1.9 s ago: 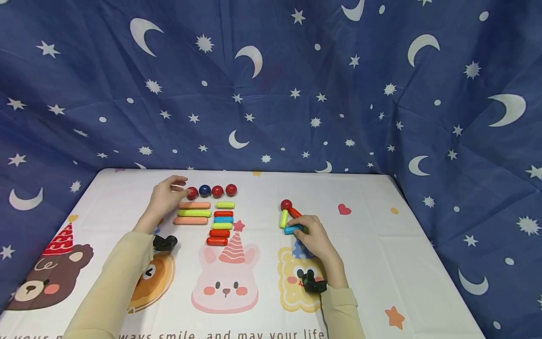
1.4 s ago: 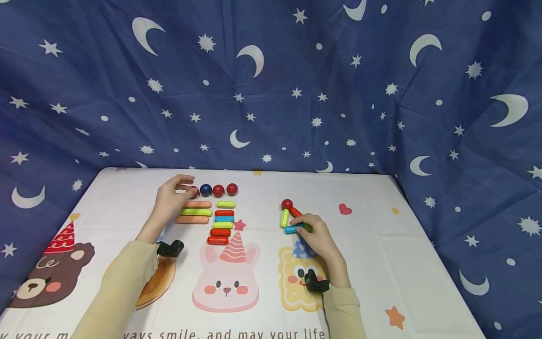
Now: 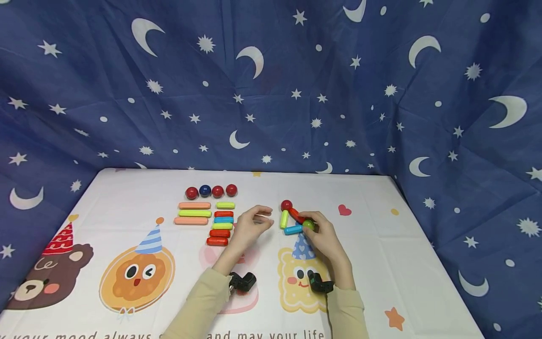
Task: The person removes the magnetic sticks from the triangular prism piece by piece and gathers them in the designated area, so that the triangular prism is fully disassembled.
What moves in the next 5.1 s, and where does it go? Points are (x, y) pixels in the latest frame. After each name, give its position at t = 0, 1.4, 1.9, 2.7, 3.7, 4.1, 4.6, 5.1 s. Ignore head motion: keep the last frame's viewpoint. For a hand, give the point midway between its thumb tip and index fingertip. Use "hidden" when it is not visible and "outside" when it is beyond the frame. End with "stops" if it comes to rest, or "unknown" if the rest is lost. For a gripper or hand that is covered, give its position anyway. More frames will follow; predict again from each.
short blue magnetic stick: (293, 230) (296, 229) (296, 231) (288, 231) (235, 244) (218, 250) stops
left hand: (271, 216) (297, 229) (297, 230) (290, 230) (238, 245) (220, 251) (218, 249) (218, 247)

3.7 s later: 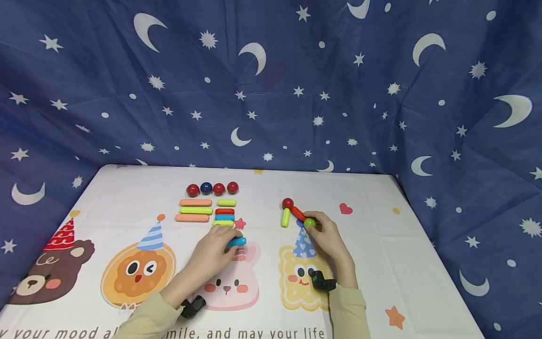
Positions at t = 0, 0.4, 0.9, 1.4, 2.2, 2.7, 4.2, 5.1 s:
short blue magnetic stick: (236, 242) (219, 248) (219, 247) (219, 246) hidden hidden (217, 244) (217, 244)
left hand: (239, 242) (221, 248) (219, 247) (219, 245) (233, 226) (255, 211) (284, 209) (283, 208)

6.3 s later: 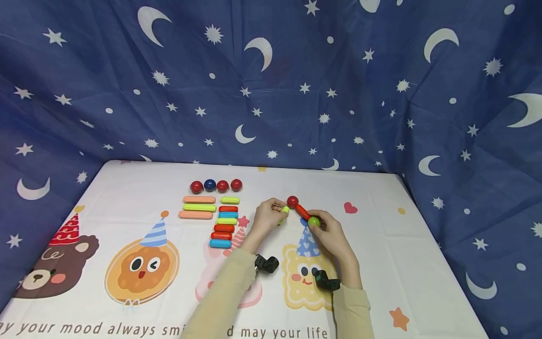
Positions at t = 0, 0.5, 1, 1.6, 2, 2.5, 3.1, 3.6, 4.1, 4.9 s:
short yellow-green magnetic stick: (283, 215) (280, 219) (256, 237) (223, 257) (220, 254) stops
red magnetic ball: (292, 202) (292, 202) (292, 202) (292, 202) (292, 202) (292, 202) (292, 202) (292, 202) (286, 210) (285, 211)
left hand: (286, 210) (283, 215) (263, 235) (231, 258) (225, 254) (223, 252) (226, 250) (252, 231) (276, 216) (289, 211)

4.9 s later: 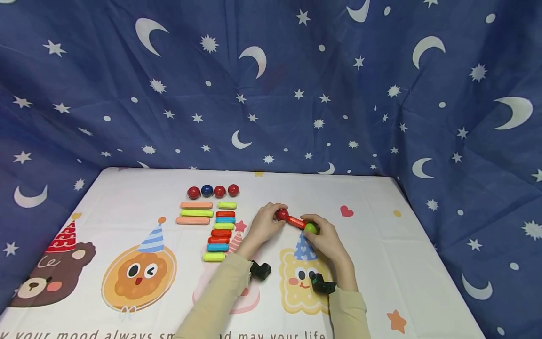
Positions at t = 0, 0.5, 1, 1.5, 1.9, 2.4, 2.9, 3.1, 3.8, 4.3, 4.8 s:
red magnetic ball: (282, 215) (282, 219) (282, 219) (280, 219) (278, 218) (269, 220) (230, 210) (210, 204) (177, 192) stops
left hand: (285, 214) (286, 220) (285, 220) (283, 220) (281, 218) (272, 220) (233, 210) (212, 203) (177, 191) stops

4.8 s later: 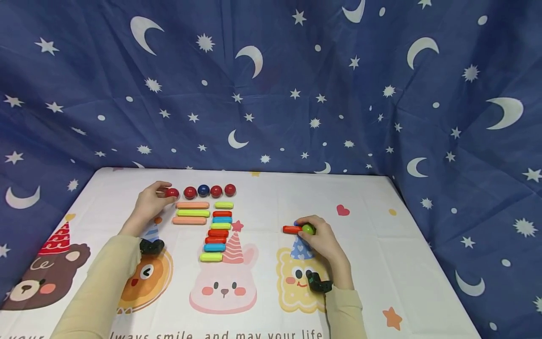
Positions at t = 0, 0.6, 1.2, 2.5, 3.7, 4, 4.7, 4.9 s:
short red magnetic stick: (291, 230) (292, 229) (290, 227) (283, 225) (250, 245) (227, 261) (208, 273) (208, 273)
green magnetic ball: (307, 230) (307, 230) (307, 228) (299, 227) (301, 224) (297, 220) (259, 193) (251, 189)
left hand: (173, 191) (171, 183) (246, 207) (289, 225) (255, 246) (233, 262) (214, 276) (215, 274)
right hand: (297, 227) (300, 229) (299, 228) (292, 227) (296, 223) (291, 219) (255, 193) (247, 188)

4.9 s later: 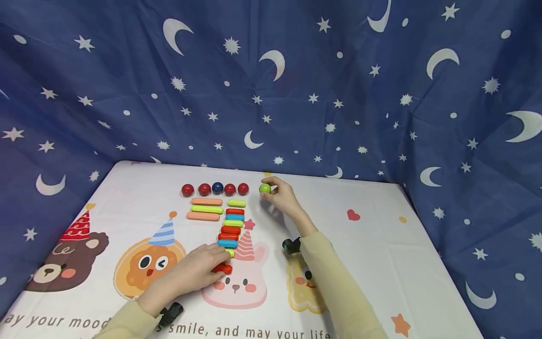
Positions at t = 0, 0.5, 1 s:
green magnetic ball: (265, 189) (256, 190) (252, 192)
left hand: (228, 270) (221, 265) (217, 265)

